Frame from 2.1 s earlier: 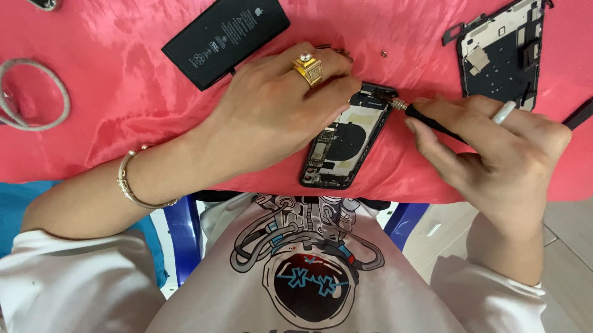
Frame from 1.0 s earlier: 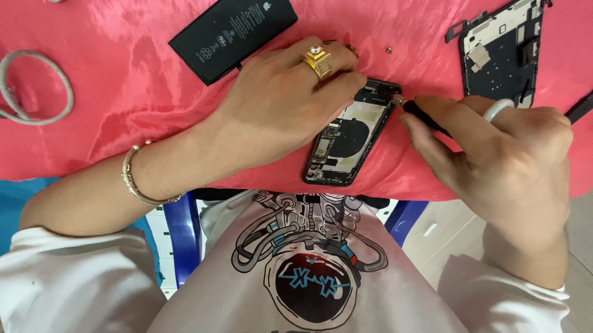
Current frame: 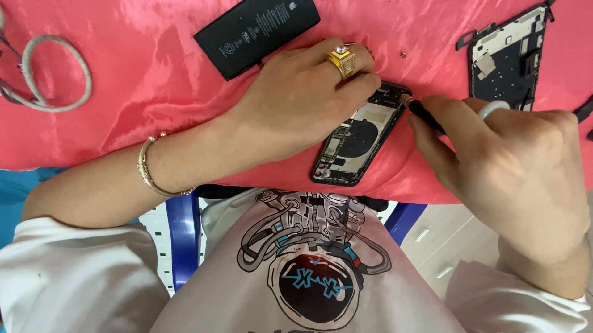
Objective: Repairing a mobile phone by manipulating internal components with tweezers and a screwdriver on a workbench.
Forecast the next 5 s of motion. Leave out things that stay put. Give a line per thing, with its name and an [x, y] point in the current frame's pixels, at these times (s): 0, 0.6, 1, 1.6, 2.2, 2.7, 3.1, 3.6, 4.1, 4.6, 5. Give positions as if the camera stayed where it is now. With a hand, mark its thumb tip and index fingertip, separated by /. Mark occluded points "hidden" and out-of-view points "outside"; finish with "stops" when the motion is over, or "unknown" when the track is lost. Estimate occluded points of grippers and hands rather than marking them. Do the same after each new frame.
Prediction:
black precision screwdriver: [428, 117] [433, 122] [433, 121] [435, 123] [464, 134] [508, 115] [510, 127] [503, 111] [462, 103] [455, 103] [454, 105]
left hand: [346, 77]/[356, 84] [347, 81]/[358, 83] [349, 80]/[358, 83] [344, 81]/[355, 85] [376, 90]/[379, 80] [399, 87]/[399, 74] [442, 118]/[433, 103] [421, 88]/[419, 73] [401, 86]/[399, 67] stops
right hand: [420, 105]/[445, 116] [422, 114]/[441, 110] [424, 114]/[439, 108] [424, 118]/[438, 106] [447, 121]/[454, 119] [481, 111]/[487, 104] [467, 132]/[494, 125] [468, 114]/[475, 103] [447, 104]/[447, 91] [440, 104]/[443, 91] [438, 104]/[439, 94]

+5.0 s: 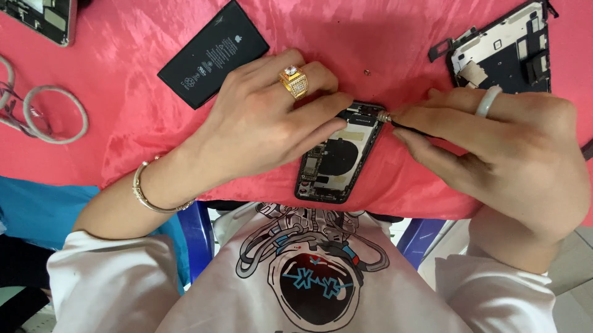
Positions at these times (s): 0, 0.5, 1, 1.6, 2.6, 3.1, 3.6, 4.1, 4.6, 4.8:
black precision screwdriver: [417, 132] [415, 133] [416, 134] [396, 127] [404, 139] [385, 137] [385, 140] [381, 141] stops
left hand: [348, 112]/[343, 98] [347, 117]/[341, 99] [350, 118]/[342, 102] [354, 114]/[344, 102] [351, 124]/[345, 104] [347, 116]/[342, 102] [345, 119]/[337, 105] [342, 115]/[330, 107] [337, 115]/[319, 111] [333, 113]/[317, 112]
right hand: [399, 131]/[400, 120] [397, 131]/[399, 120] [394, 132]/[400, 116] [395, 129]/[397, 120] [397, 134]/[410, 124] [395, 140]/[391, 121] [388, 138]/[408, 138] [382, 132]/[424, 162] [375, 129]/[427, 158] [377, 134]/[410, 145]

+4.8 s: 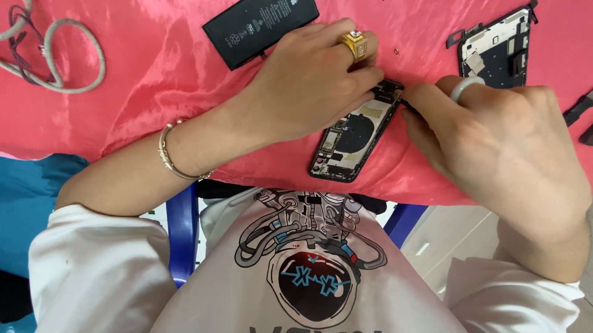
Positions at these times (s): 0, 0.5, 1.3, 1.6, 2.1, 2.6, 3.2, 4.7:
left hand: [375, 78]/[358, 78] [374, 79]/[357, 79] [372, 76]/[357, 76] [370, 73]/[352, 76] [366, 74]/[351, 78] [359, 73]/[350, 78] [359, 73]/[346, 80] [357, 95]/[344, 79]
right hand: [411, 100]/[439, 109] [409, 99]/[444, 111] [403, 91]/[446, 115] [403, 89]/[433, 103] [401, 90]/[445, 111] [401, 93]/[426, 98] [400, 94]/[426, 94] [407, 101]/[442, 110]

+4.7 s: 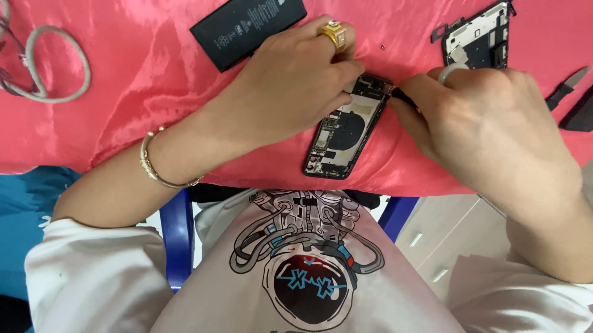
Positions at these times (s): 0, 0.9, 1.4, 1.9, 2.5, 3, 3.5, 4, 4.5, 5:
black precision screwdriver: [406, 98] [392, 91] [463, 74] [441, 82] [440, 65] stops
metal tweezers: hidden hidden [443, 129] hidden hidden [412, 57] [407, 50] [406, 45] stops
left hand: [352, 91]/[339, 76] [336, 73]/[315, 71] [364, 78]/[357, 71] [384, 63]/[389, 43] [377, 36]/[377, 26] [368, 32]/[366, 21] [364, 28]/[367, 22] [361, 27]/[365, 21] [353, 13]/[369, 20] [373, 1]/outside
right hand: [401, 95]/[436, 102] [396, 88]/[433, 114] [472, 86]/[488, 52] [442, 110]/[458, 103] [446, 120]/[442, 137] [413, 58]/[423, 52] [414, 45]/[418, 46] [413, 39]/[416, 43] [423, 41]/[428, 42] [422, 41]/[426, 29]

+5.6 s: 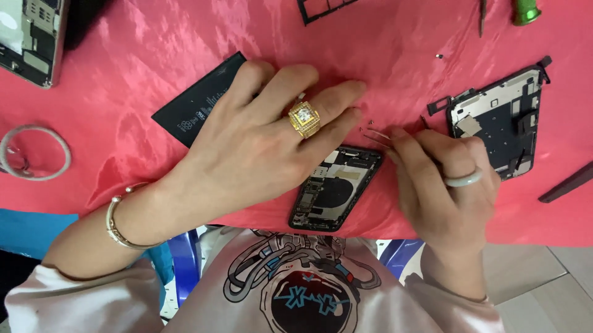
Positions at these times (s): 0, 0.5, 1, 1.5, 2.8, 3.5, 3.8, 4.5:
metal tweezers: [383, 139] [380, 138] [389, 134] [396, 127] [400, 135] [321, 241] [312, 235] [314, 236]
left hand: [345, 112]/[352, 108] [351, 105]/[353, 102] [343, 104]/[354, 101] [354, 105]/[356, 97] [354, 108]/[353, 104] [283, 248]/[273, 217] [289, 253]/[273, 218] [284, 247]/[272, 221]
right hand: [396, 135]/[398, 131] [390, 134]/[393, 130] [400, 127]/[403, 132] [422, 113]/[415, 121] [424, 124]/[421, 132] [320, 243]/[320, 238] [308, 233]/[308, 231] [308, 230]/[306, 228]

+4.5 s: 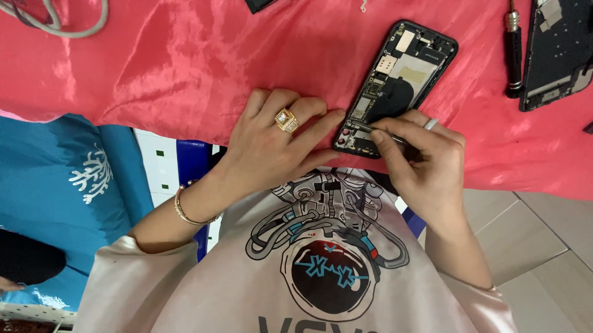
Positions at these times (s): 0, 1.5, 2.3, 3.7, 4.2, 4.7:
metal tweezers: [382, 134] [367, 157] [377, 172] [446, 198] [436, 197] [432, 190]
opened phone body with charging coil: [396, 89] [395, 96] [398, 98] [422, 81] stops
left hand: [345, 150]/[339, 111] [347, 156]/[337, 124] [356, 162]/[336, 124] [392, 190]/[394, 178] [387, 193]/[395, 181] [387, 187]/[395, 174]
right hand: [375, 128]/[372, 127] [360, 154]/[366, 149] [365, 156]/[365, 159] [435, 205]/[437, 184] [422, 199]/[428, 185] [419, 191]/[424, 180]

